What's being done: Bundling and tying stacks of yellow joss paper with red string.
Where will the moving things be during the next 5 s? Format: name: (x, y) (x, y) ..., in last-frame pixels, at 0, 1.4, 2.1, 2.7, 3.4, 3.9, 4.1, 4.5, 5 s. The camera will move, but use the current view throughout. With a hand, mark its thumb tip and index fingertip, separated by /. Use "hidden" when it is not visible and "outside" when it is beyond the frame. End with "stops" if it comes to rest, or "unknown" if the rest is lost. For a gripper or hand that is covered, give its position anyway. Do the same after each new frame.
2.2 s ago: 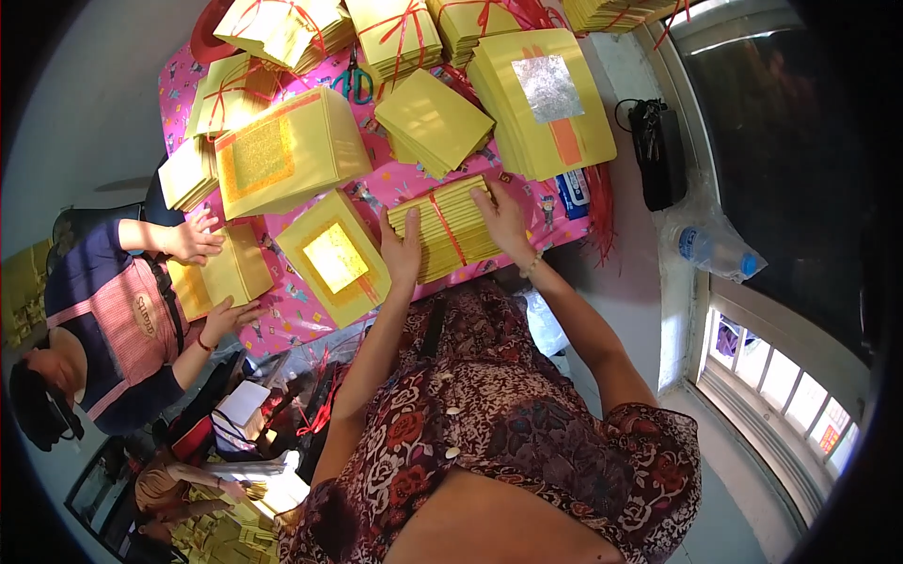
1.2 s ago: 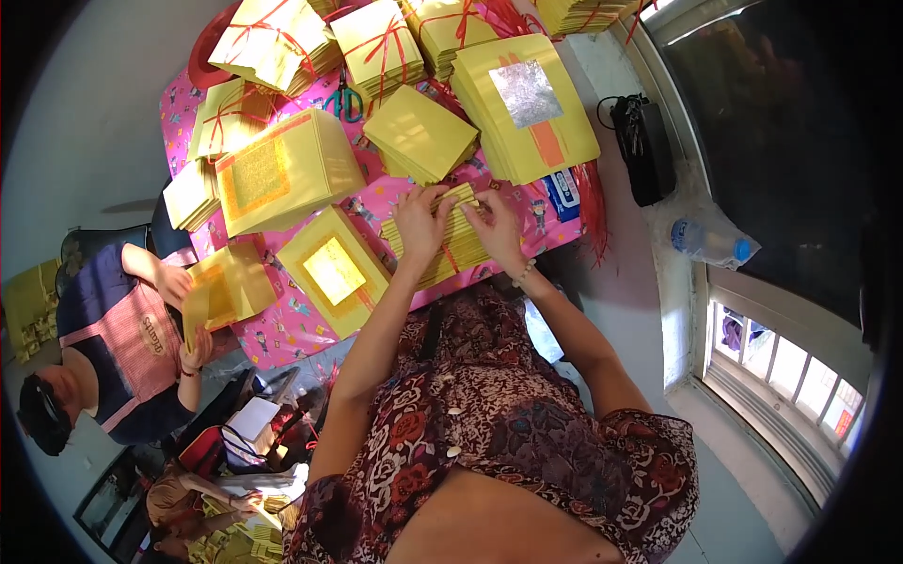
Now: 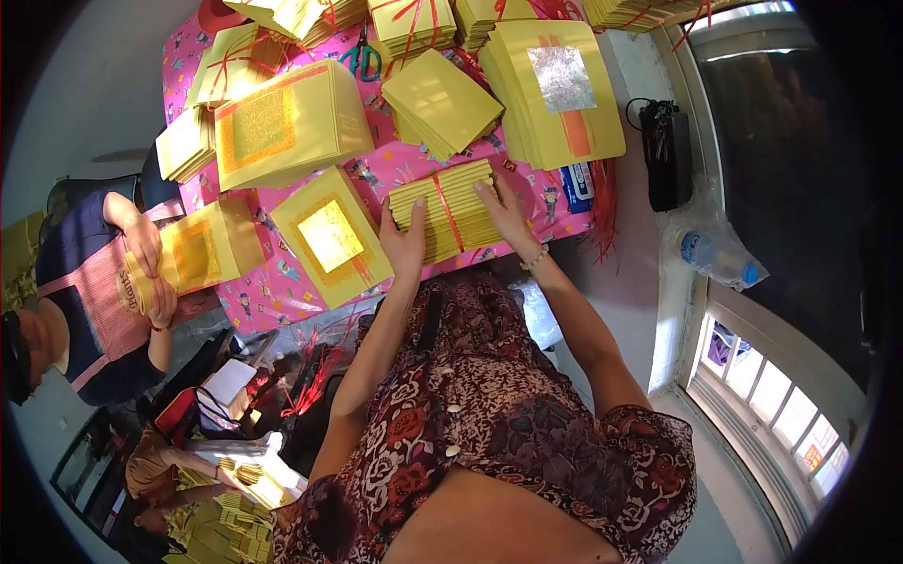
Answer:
yellow joss paper bundle tied with red string: (446, 211) (441, 216) (434, 216) (432, 215) (437, 216) (443, 217) (449, 215) (471, 209) (460, 233)
left hand: (418, 201)/(397, 192) (422, 201)/(401, 195) (411, 198)/(400, 191) (411, 201)/(398, 188) (397, 202)/(387, 205) (389, 200)/(390, 203) (414, 210)/(405, 199) (437, 243)/(428, 227) (406, 225)/(403, 211)
right hand: (478, 184)/(479, 167) (485, 194)/(479, 187) (491, 200)/(492, 189) (486, 202)/(488, 192) (495, 193)/(496, 182) (486, 192)/(488, 172) (492, 202)/(494, 189) (526, 219)/(526, 204) (516, 203)/(500, 204)

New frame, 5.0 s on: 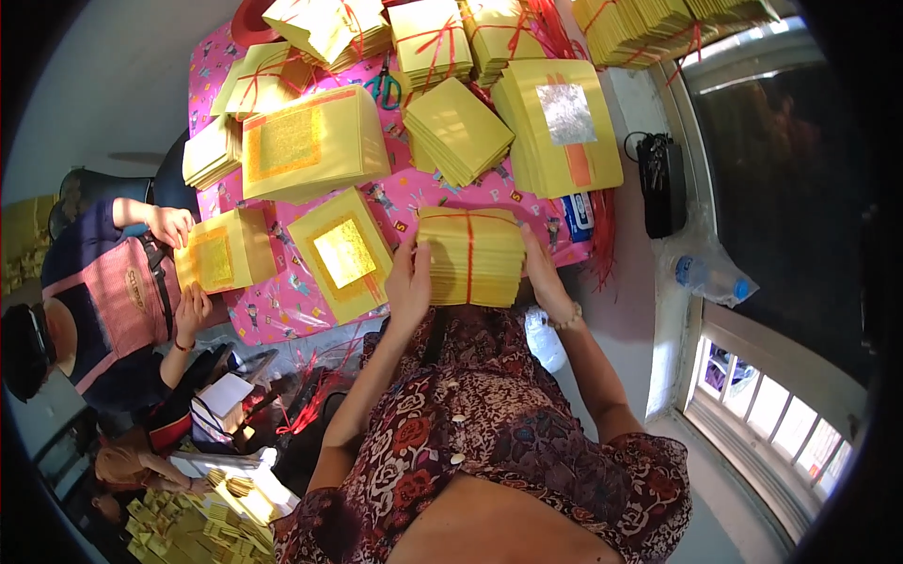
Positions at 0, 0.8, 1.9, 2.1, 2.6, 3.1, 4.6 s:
yellow joss paper bundle tied with red string: (470, 257) (448, 249) stops
left hand: (421, 245)/(418, 233) (404, 223)/(405, 224) (412, 226)/(406, 220) (424, 231)/(400, 216) (435, 239)/(400, 216) (438, 241)/(399, 218) (412, 220)/(405, 214)
right hand: (523, 230)/(508, 231) (499, 237)/(500, 229) (498, 235)/(495, 223) (501, 234)/(497, 222) (504, 233)/(500, 227) (499, 234)/(492, 229) (494, 225)/(482, 219)

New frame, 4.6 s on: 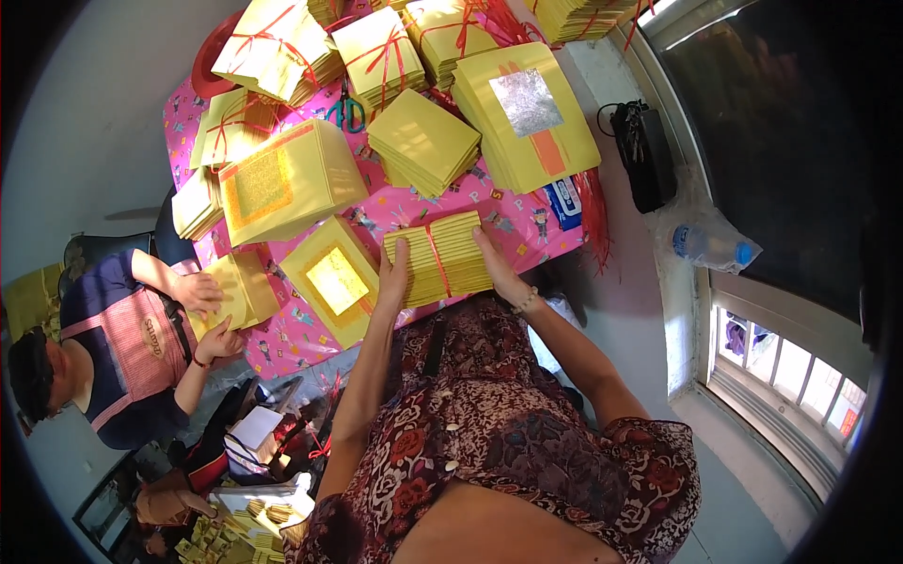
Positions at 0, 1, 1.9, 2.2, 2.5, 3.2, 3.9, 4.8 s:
yellow joss paper bundle tied with red string: (437, 258) (441, 257) (435, 260) (440, 257) (442, 259) (441, 255) (439, 255) (367, 282)
left hand: (397, 237)/(393, 231) (398, 236)/(396, 229) (407, 263)/(381, 243) (422, 271)/(398, 250) (435, 285)/(397, 256) (422, 259)/(387, 236) (420, 243)/(392, 216) (331, 281)/(361, 264)
right hand: (478, 227)/(468, 223) (488, 221)/(474, 222) (469, 253)/(482, 227) (470, 269)/(482, 229) (471, 289)/(491, 236) (479, 234)/(490, 213) (475, 214)/(471, 209) (448, 224)/(424, 191)

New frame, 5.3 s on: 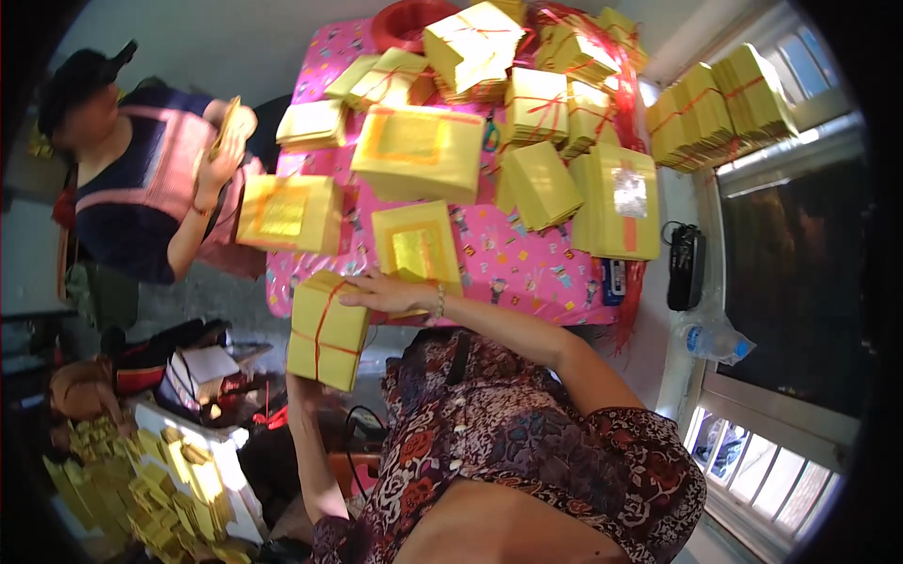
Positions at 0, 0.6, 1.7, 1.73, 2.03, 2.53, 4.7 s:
yellow joss paper bundle tied with red string: (327, 330) (353, 296) stops
untied stack of folded yellow joss paper: (540, 183) (540, 183) (540, 183) (540, 183) (540, 183) (566, 172) (565, 206)
left hand: (298, 344)/(322, 333) (321, 313)/(346, 315) (459, 290)/(457, 294) (468, 285)/(467, 286) (521, 257)/(518, 253) (529, 250)/(528, 250) (518, 231)/(510, 219)
right hand: (345, 302)/(345, 277) (356, 262)/(365, 267) (550, 232)/(566, 205) (548, 231)/(566, 201) (541, 232)/(558, 190) (543, 232)/(556, 190) (570, 227)/(584, 203)

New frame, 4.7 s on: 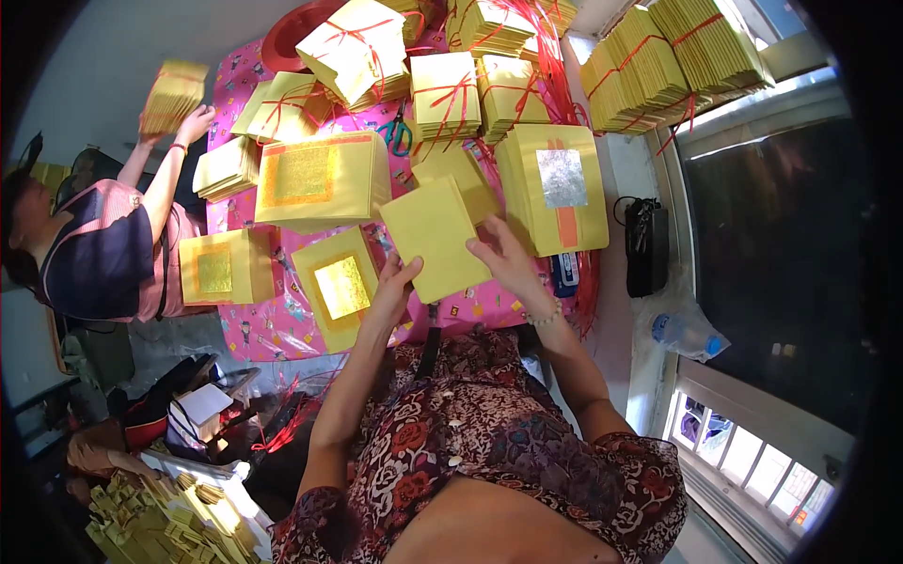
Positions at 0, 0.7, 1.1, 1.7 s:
untied stack of folded yellow joss paper: (435, 238) (427, 283) (423, 287) (409, 271)
left hand: (419, 257)/(416, 241) (430, 303)/(400, 264) (419, 294)/(402, 269) (380, 265)/(425, 255)
right hand: (474, 244)/(491, 210) (448, 304)/(454, 263) (439, 296)/(448, 261) (436, 312)/(430, 262)

